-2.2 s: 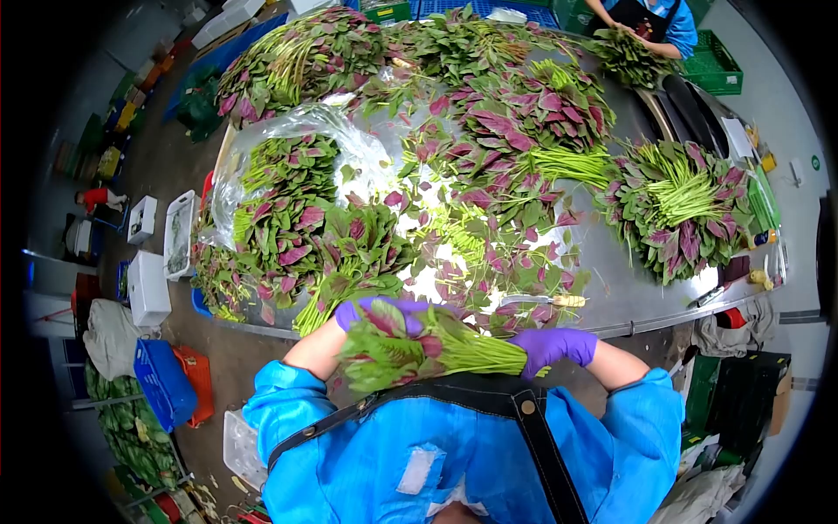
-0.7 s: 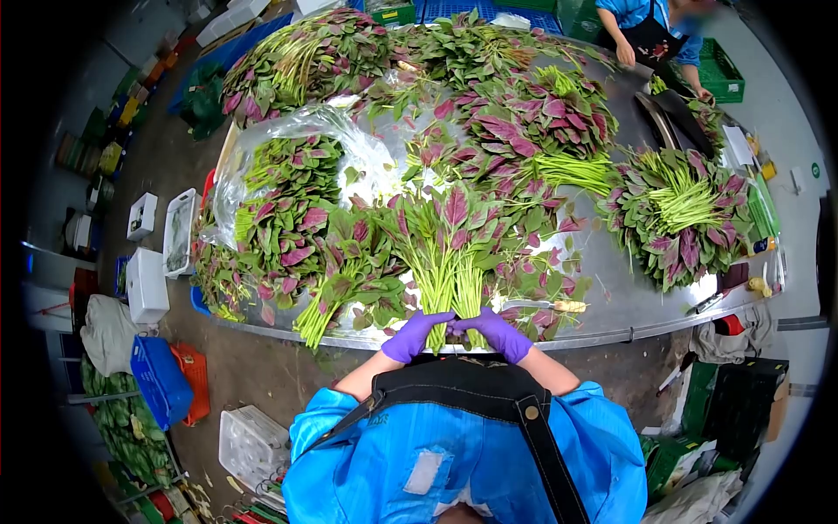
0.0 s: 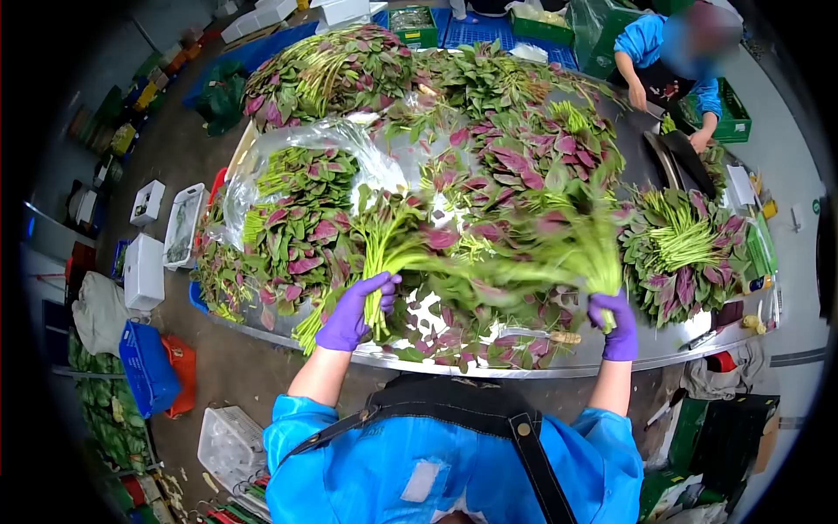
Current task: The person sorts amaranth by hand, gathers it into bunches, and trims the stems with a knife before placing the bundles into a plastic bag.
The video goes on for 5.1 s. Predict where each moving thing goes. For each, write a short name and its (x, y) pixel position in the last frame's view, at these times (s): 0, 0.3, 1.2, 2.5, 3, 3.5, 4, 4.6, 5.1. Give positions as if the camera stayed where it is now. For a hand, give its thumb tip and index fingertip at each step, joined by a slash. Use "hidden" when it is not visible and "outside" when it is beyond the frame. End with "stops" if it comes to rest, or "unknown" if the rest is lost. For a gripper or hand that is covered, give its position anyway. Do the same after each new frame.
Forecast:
large amaranth bunch: (484, 255) (381, 220) (472, 278) (558, 118) (582, 123) stops
small amaranth bunch: (334, 299) (334, 299) (334, 299) (334, 299) (334, 299) (354, 287) (413, 262) (472, 237) (443, 355)
left hand: (385, 271)/(400, 277) (408, 275)/(416, 269) (480, 354)/(484, 339) (485, 286)/(485, 283) (356, 335)/(327, 312) (326, 318)/(322, 309) (427, 314)/(439, 323) (437, 312)/(444, 266) (413, 391)/(448, 367)
right hand: (597, 294)/(587, 275) (571, 278)/(564, 259) (475, 337)/(476, 324) (580, 128)/(580, 128) (538, 197)/(516, 170) (455, 314)/(445, 293) (416, 338)/(417, 329) (497, 303)/(495, 273) (510, 345)/(492, 332)

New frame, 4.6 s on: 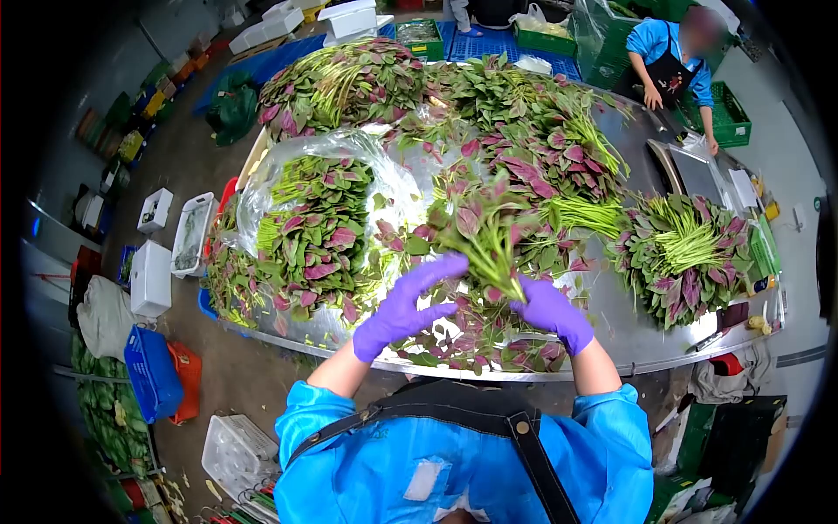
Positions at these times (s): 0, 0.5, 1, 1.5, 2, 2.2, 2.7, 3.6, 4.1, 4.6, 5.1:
small amaranth bunch: (487, 242) (462, 357) (415, 328) (424, 316) (432, 324) (412, 326) (430, 317) (400, 327) (407, 325) (443, 347) (502, 292)
left hand: (459, 310)/(465, 267) (433, 391)/(466, 368) (413, 337)/(426, 334) (429, 352)/(432, 321) (431, 366)/(442, 335) (412, 367)/(424, 334) (430, 349)/(435, 319) (393, 364)/(406, 329) (399, 364)/(414, 335) (425, 373)/(443, 345) (493, 304)/(516, 264)
right hand: (513, 305)/(510, 276) (526, 345)/(508, 334) (532, 288)/(529, 255) (452, 320)/(477, 272) (486, 286)/(488, 262) (566, 248)/(570, 228) (492, 276)/(506, 246) (536, 294)/(535, 288) (512, 286)/(509, 267) (469, 361)/(446, 306) (545, 322)/(541, 321)

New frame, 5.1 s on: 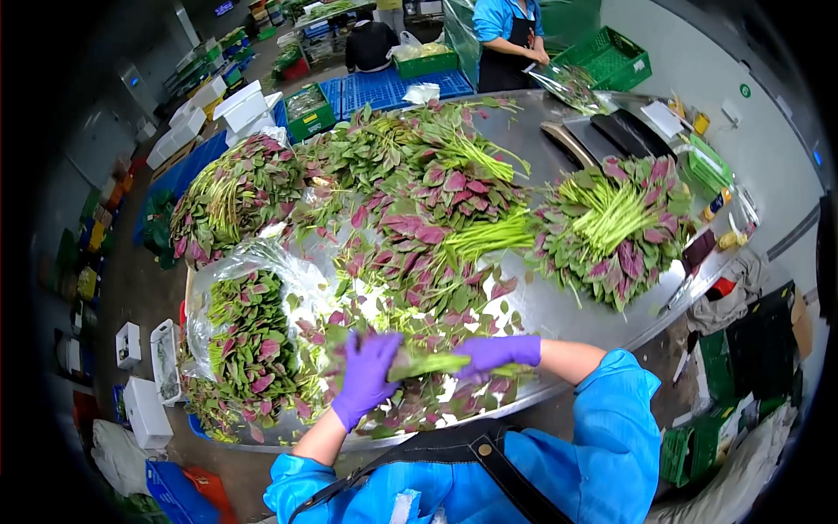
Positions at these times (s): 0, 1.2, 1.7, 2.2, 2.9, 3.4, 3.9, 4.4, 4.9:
small amaranth bunch: (406, 362) (406, 174) hidden hidden hidden hidden hidden hidden hidden
thick-stemmed amaranth bunch: (246, 351) (246, 351) (246, 351) (248, 359) (237, 356) (242, 355) (238, 327) (247, 348) (230, 328)
left hand: (397, 378)/(401, 337) (398, 372)/(382, 351) (240, 397)/(234, 392) (218, 383)/(214, 380) (218, 368)/(211, 363) (234, 375)/(225, 357) (226, 361)/(226, 354) (238, 364)/(236, 354) (237, 367)/(236, 360)
right hand: (456, 378)/(456, 375) (427, 193)/(415, 173) (241, 329)/(231, 313) (232, 359)/(227, 326) (228, 347)/(226, 325) (233, 355)/(223, 325) (230, 332)/(226, 319) (235, 352)/(231, 339) (219, 336)/(215, 323)

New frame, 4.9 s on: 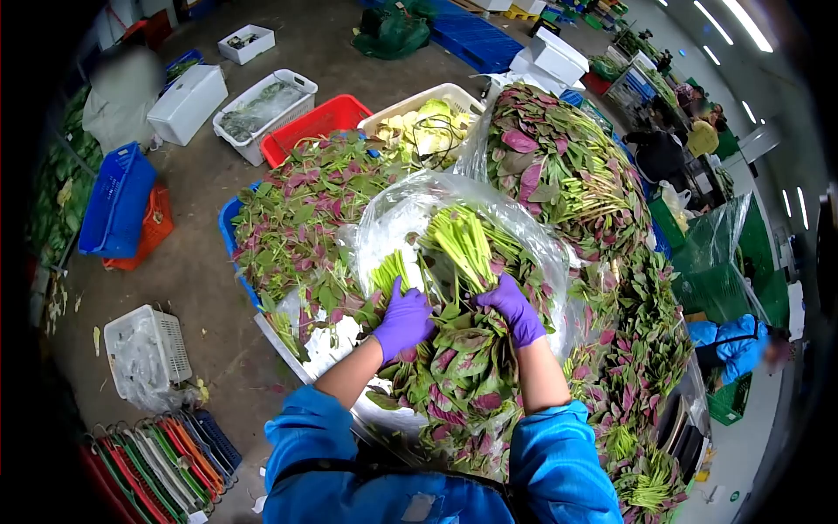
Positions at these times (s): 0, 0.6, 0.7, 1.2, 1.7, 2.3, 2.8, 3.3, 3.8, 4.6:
thick-stemmed amaranth bunch: (479, 299) (460, 306) (459, 309) (600, 370) (588, 466) (559, 491) (568, 499) (514, 484) (507, 475) (556, 517)
knife with pale handle: hidden hidden hidden hidden hidden hidden hidden (587, 511) (580, 484) (592, 478)
left hand: (425, 325)/(426, 312) (442, 325)/(453, 302) (443, 328)/(452, 310) (432, 330)/(425, 325) (543, 456)/(561, 416) (572, 509)/(589, 482) (580, 497)/(591, 461) (531, 499)/(545, 479) (531, 488)/(523, 470) outside/(571, 517)
right hand: (473, 302)/(473, 272) (450, 306)/(460, 267) (449, 312)/(453, 268) (599, 385)/(618, 332) (587, 482)/(606, 439) (546, 500)/(551, 480) (583, 487)/(591, 477) (563, 518)/(571, 507) (563, 485)/(570, 475) (572, 471)/(575, 465)

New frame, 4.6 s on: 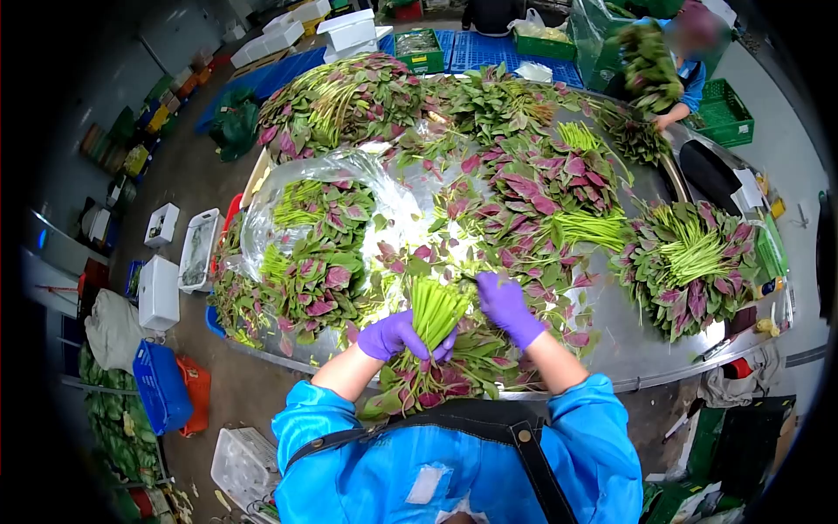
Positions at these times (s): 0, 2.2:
thick-stemmed amaranth bunch: (426, 343) (449, 346)
knife with pale handle: (474, 280) (529, 344)
left hand: (423, 357)/(449, 335) (450, 353)/(459, 344)
right hand: (482, 291)/(479, 283) (460, 350)/(447, 345)

